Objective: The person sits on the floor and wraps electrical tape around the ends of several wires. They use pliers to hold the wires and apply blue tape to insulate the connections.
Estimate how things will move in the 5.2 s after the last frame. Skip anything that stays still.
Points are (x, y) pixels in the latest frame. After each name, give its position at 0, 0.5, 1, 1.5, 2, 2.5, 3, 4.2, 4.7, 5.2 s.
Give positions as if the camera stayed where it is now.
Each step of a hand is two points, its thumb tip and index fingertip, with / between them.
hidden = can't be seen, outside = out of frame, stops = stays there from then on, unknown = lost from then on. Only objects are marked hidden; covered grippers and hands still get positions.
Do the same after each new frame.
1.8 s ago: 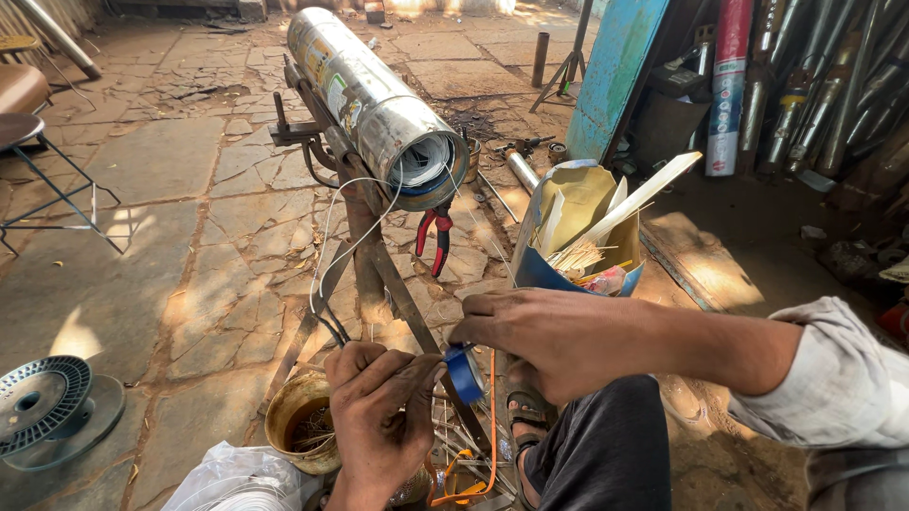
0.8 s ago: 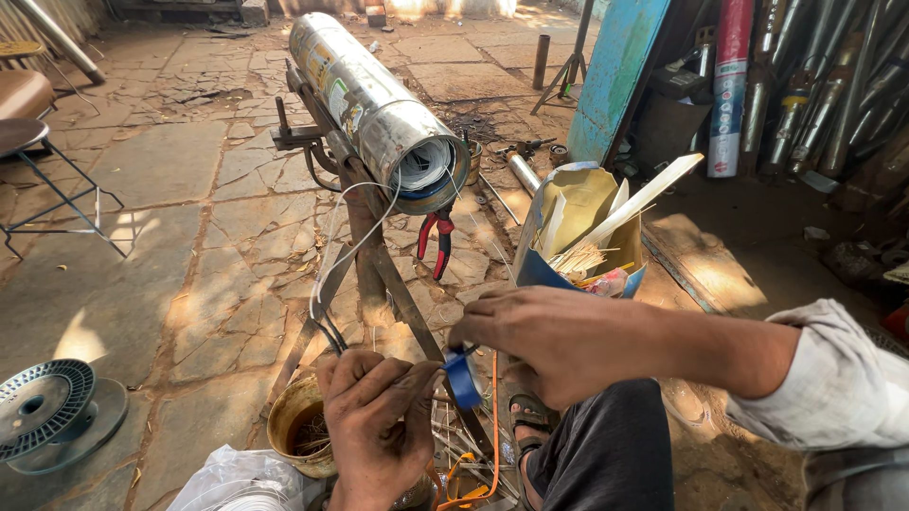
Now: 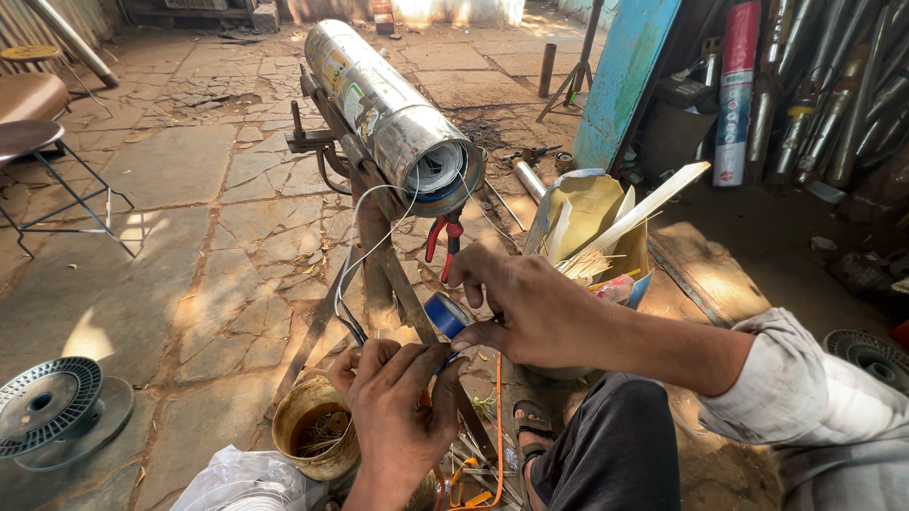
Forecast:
roll of blue electrical tape: (447, 315) (439, 323) (441, 334) (476, 383) (448, 302) (472, 368) (436, 330) (465, 388) (428, 322) (432, 332)
white motor lead wires with dark ends: (345, 284) (340, 285) (344, 285) (329, 286) (339, 281) (359, 282) (347, 279) (379, 286) (359, 272) (368, 283)
orange cable: (500, 466) (497, 467) (493, 467) (490, 469) (490, 461) (486, 457) (484, 448) stops
left hand: (441, 382)/(444, 349) (430, 387)/(443, 357) (431, 388)/(447, 354) (436, 373)/(443, 354) (425, 385)/(442, 347) (437, 371)/(441, 351) (437, 368)/(436, 348) (435, 386)/(450, 357) (429, 365)/(431, 349) (433, 375)/(440, 349)
right hand: (470, 346)/(462, 298) (473, 357)/(456, 303) (475, 366)/(452, 301) (483, 358)/(472, 339) (460, 347)/(470, 325) (516, 350)/(453, 331) (460, 339)/(429, 311) (477, 380)/(473, 371) (458, 352)/(423, 305) (470, 357)/(439, 305)

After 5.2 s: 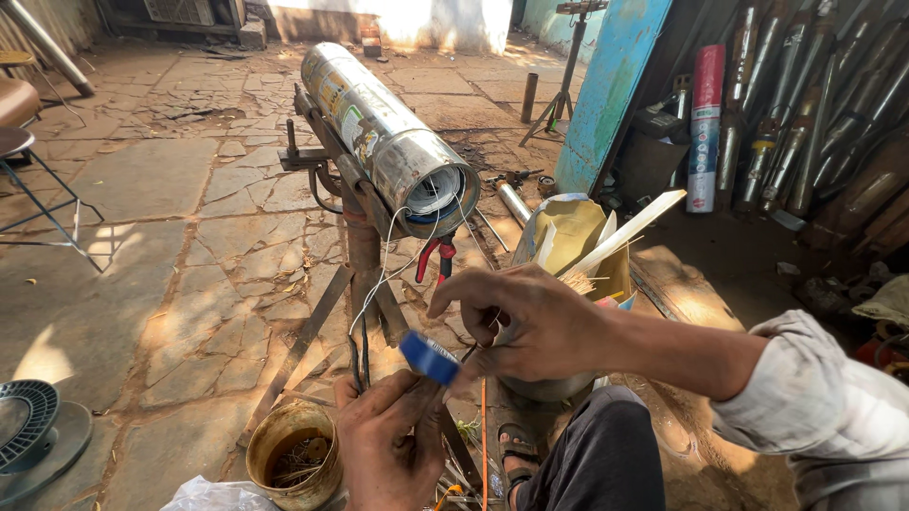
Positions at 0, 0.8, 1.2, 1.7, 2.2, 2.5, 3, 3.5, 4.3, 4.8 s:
roll of blue electrical tape: (429, 358) (457, 404) (440, 322) (462, 390) (467, 394) (467, 396) (448, 323) (444, 351) (460, 375) (449, 320)
white motor lead wires with dark ends: (364, 307) (359, 295) (350, 295) (346, 304) (360, 307) (414, 301) (364, 299) (364, 303) (340, 299) (331, 299)
left hand: (429, 402)/(437, 375) (437, 393)/(445, 366) (417, 402)/(429, 359) (417, 404)/(430, 365) (411, 397)/(421, 361) (423, 391)/(428, 356) (423, 402)/(437, 360) (423, 383)/(429, 359) (415, 380)/(425, 356) (419, 390)/(439, 354)
right hand: (468, 383)/(436, 330) (476, 389)/(473, 385) (456, 357)/(457, 330) (485, 373)/(452, 337) (484, 365)/(459, 351) (484, 381)/(468, 376) (455, 367)/(459, 346) (494, 358)/(433, 326) (486, 358)/(449, 337) (462, 360)/(465, 341)

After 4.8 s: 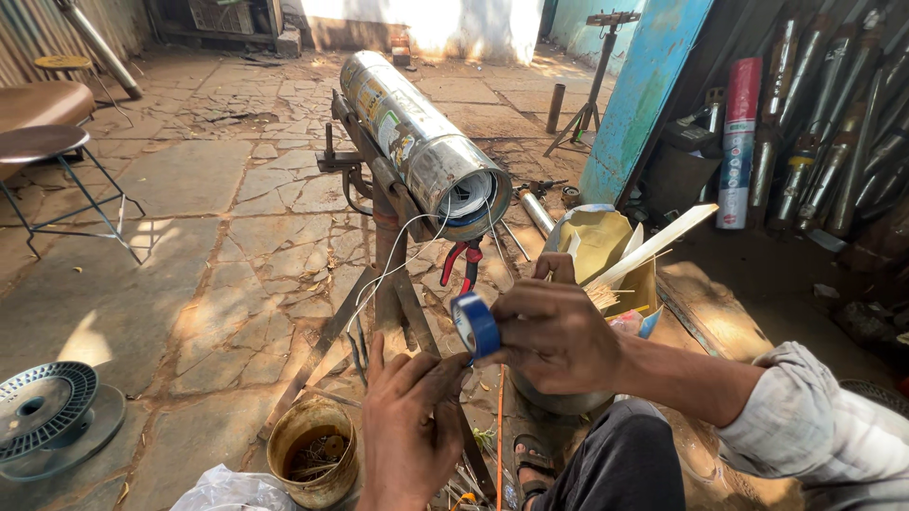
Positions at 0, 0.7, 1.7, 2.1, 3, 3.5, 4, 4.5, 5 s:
roll of blue electrical tape: (474, 325) (470, 359) (460, 311) (488, 372) (473, 316) (485, 347) (449, 313) (464, 347) (485, 345)
left hand: (442, 393)/(463, 358) (456, 377)/(464, 359) (446, 371)/(458, 346) (450, 368)/(459, 350) (447, 375)/(465, 343) (457, 357)/(461, 341) (448, 354)/(450, 342) (448, 358)/(455, 339) (452, 351)/(457, 335)
right hand: (486, 366)/(489, 347) (490, 376)/(463, 320) (478, 351)/(477, 315) (509, 362)/(471, 322) (491, 347)/(484, 336) (516, 349)/(462, 312) (475, 337)/(451, 307) (493, 354)/(483, 340) (527, 339)/(472, 304)

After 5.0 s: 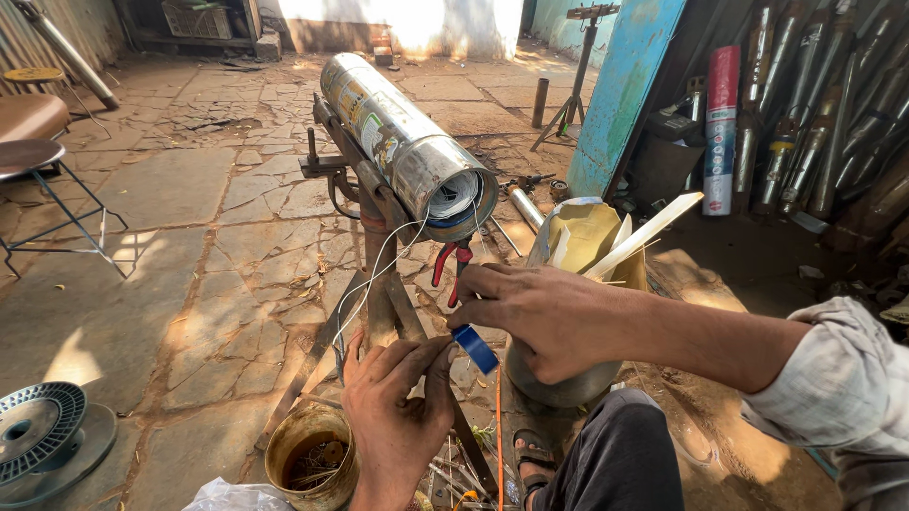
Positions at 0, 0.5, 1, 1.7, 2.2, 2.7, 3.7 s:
roll of blue electrical tape: (476, 349) (450, 327) (427, 309) (452, 339) (473, 344) (453, 326) (471, 354)
white motor lead wires with dark ends: (352, 301) (371, 303) (363, 305) (375, 304) (355, 306) (357, 306) (367, 305)
right hand: (517, 341)/(461, 309) (474, 354)/(435, 310) (455, 346)/(426, 298) (475, 346)/(466, 333) (504, 337)/(447, 306) (478, 328)/(435, 307) (488, 345)/(471, 319)

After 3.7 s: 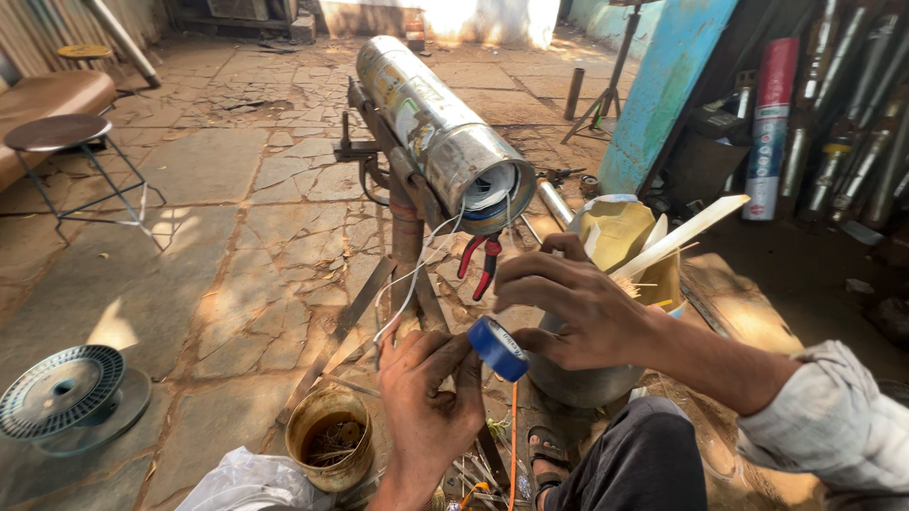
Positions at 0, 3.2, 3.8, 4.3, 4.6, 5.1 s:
roll of blue electrical tape: (497, 349) (558, 349) (512, 327) (568, 382) (563, 388) (576, 388)
white motor lead wires with dark ends: (396, 294) hidden (463, 305) (534, 303) (518, 308) (518, 302)
orange cable: (513, 468) hidden (552, 459) stops
left hand: (478, 351)/(479, 337) (490, 388)/(476, 377) (482, 397)/(471, 393) (456, 395)/(442, 391) (485, 410)/(474, 385) (534, 420)/(526, 397)
right hand: (514, 342)/(500, 314) (589, 364)/(580, 320) (527, 366)/(514, 295) (616, 402)/(525, 383) (613, 405)/(521, 385) (633, 407)/(537, 373)

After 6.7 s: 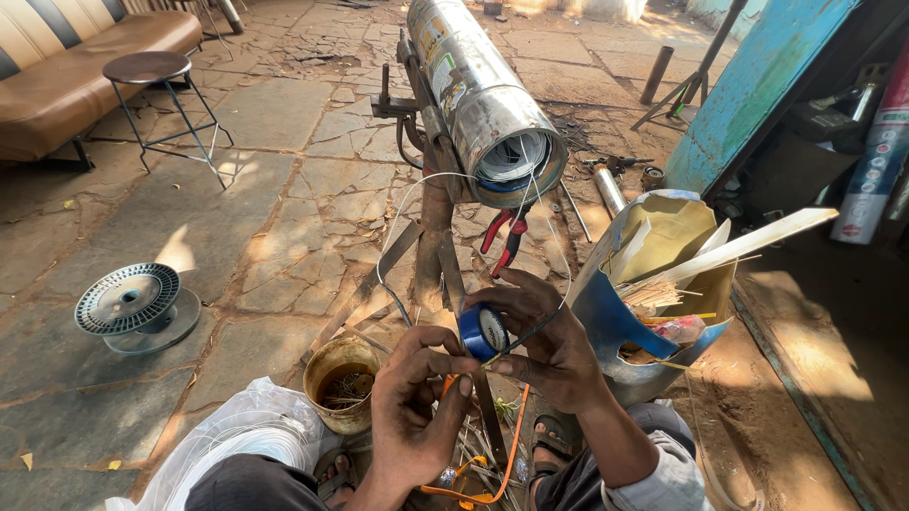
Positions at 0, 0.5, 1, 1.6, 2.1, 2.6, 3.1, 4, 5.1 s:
roll of blue electrical tape: (483, 332) (486, 353) (508, 409) (505, 367) (545, 408) (524, 441) (518, 405) (469, 356) (471, 326)
white motor lead wires with dark ends: (565, 284) (566, 282) (569, 294) (546, 305) (557, 311) (545, 296) (498, 299) (494, 291) (461, 269)
orange cable: (508, 468) (509, 469) (510, 483) (519, 468) (513, 484) (495, 503) (483, 491) (493, 480) (499, 474)
left hand: (465, 376)/(468, 367) (461, 374)/(465, 348) (482, 394)/(488, 370) (487, 398)/(488, 392) (505, 407)/(510, 393) (496, 417)/(507, 398) (479, 391)/(484, 381) (478, 399)/(487, 384) (476, 376)/(477, 361)
right hand: (498, 368)/(507, 272) (498, 390)/(509, 287) (519, 446)/(496, 332) (500, 410)/(481, 357) (536, 442)/(528, 390) (538, 428)/(515, 410) (536, 396)/(489, 361) (507, 392)/(476, 335) (521, 367)/(485, 305)

